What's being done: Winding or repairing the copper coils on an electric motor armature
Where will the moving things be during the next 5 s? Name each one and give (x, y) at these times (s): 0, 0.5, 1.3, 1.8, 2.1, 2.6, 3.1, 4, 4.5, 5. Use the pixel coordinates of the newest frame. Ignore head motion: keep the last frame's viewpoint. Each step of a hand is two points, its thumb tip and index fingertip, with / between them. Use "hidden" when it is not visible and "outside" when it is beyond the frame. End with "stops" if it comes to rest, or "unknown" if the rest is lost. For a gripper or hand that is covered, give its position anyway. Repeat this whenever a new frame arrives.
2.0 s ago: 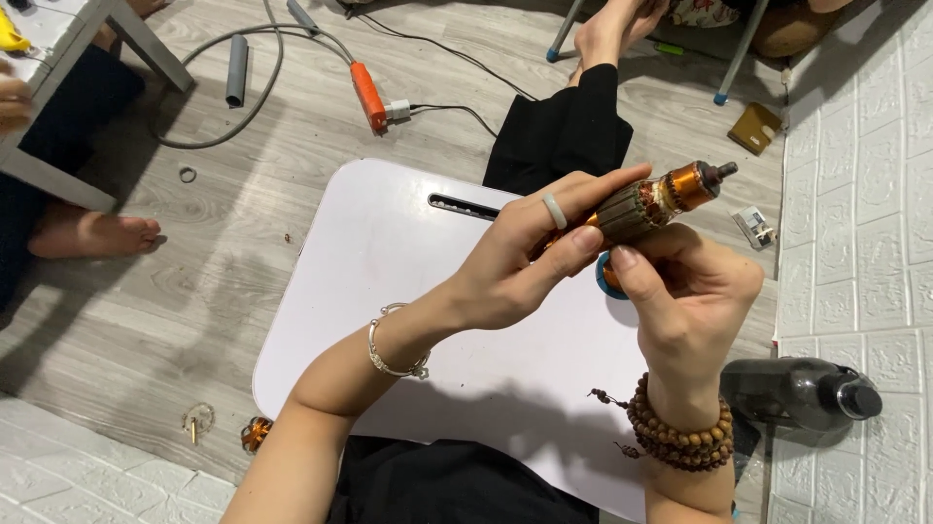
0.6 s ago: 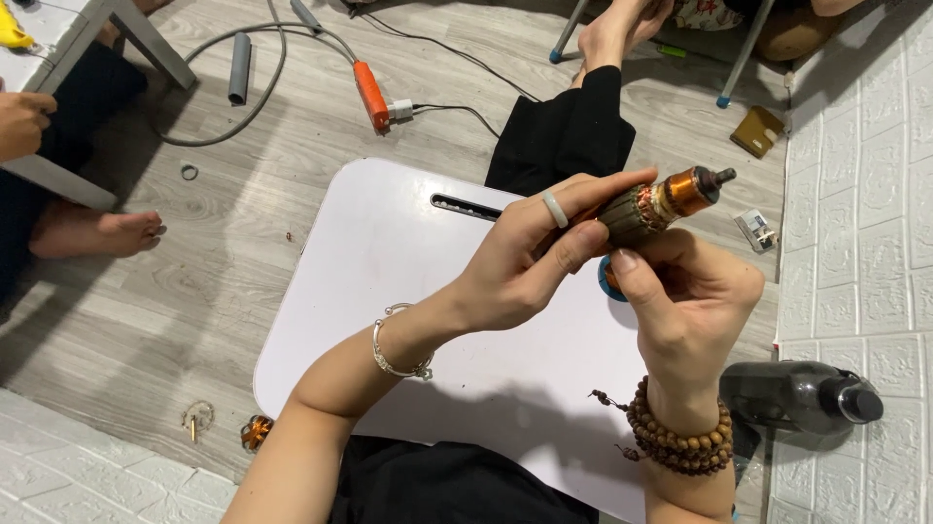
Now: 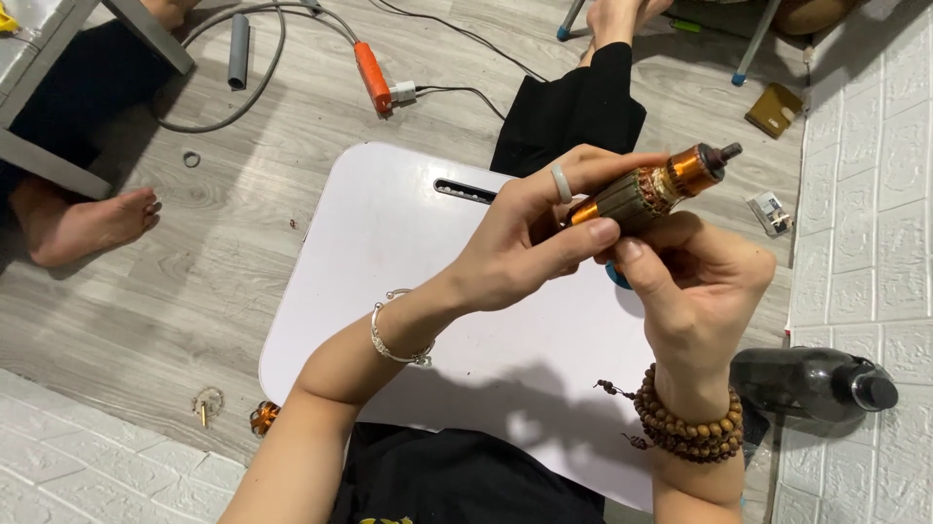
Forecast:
left hand: (612, 232)/(650, 160) (612, 219)/(650, 145) (610, 234)/(647, 162) (613, 216)/(656, 154) (604, 208)/(654, 151) (593, 247)/(653, 173) (598, 254)/(646, 176) (618, 218)/(662, 160) (608, 205)/(656, 154) (593, 225)/(647, 166)

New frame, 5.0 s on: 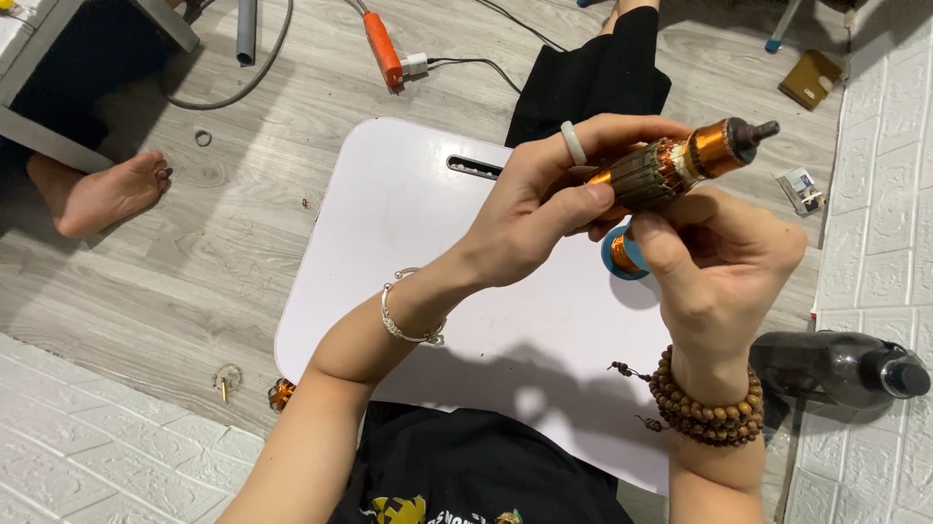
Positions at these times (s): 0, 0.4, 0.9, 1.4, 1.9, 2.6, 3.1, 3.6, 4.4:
copper-wound motor armature: (653, 170) (652, 176) (661, 171) (662, 168) (655, 164) (669, 164) (672, 167) (668, 163) (666, 174)
left hand: (610, 201)/(672, 135) (617, 230)/(673, 143) (630, 215)/(677, 128) (624, 188)/(681, 125) (627, 198)/(677, 132) (623, 170)/(685, 125) (640, 192)/(687, 118) (625, 179)/(682, 124) (633, 202)/(690, 133)

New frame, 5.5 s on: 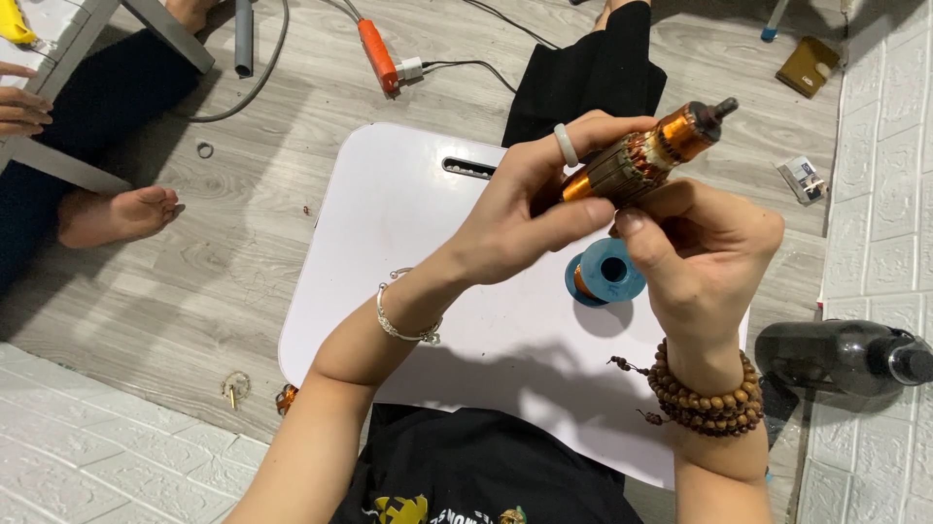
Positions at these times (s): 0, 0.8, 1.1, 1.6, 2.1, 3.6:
copper-wound motor armature: (631, 164) (645, 172) (641, 184) (640, 191) (637, 180) (636, 134)
left hand: (609, 217)/(653, 129) (609, 203)/(668, 130) (603, 220)/(667, 146) (594, 239)/(668, 156) (601, 218)/(659, 125) (609, 153)/(652, 88)
right hand: (630, 220)/(636, 232) (636, 223)/(635, 216) (638, 233)/(643, 231) (636, 241)/(643, 242) (628, 233)/(632, 234) (638, 182)/(633, 183)

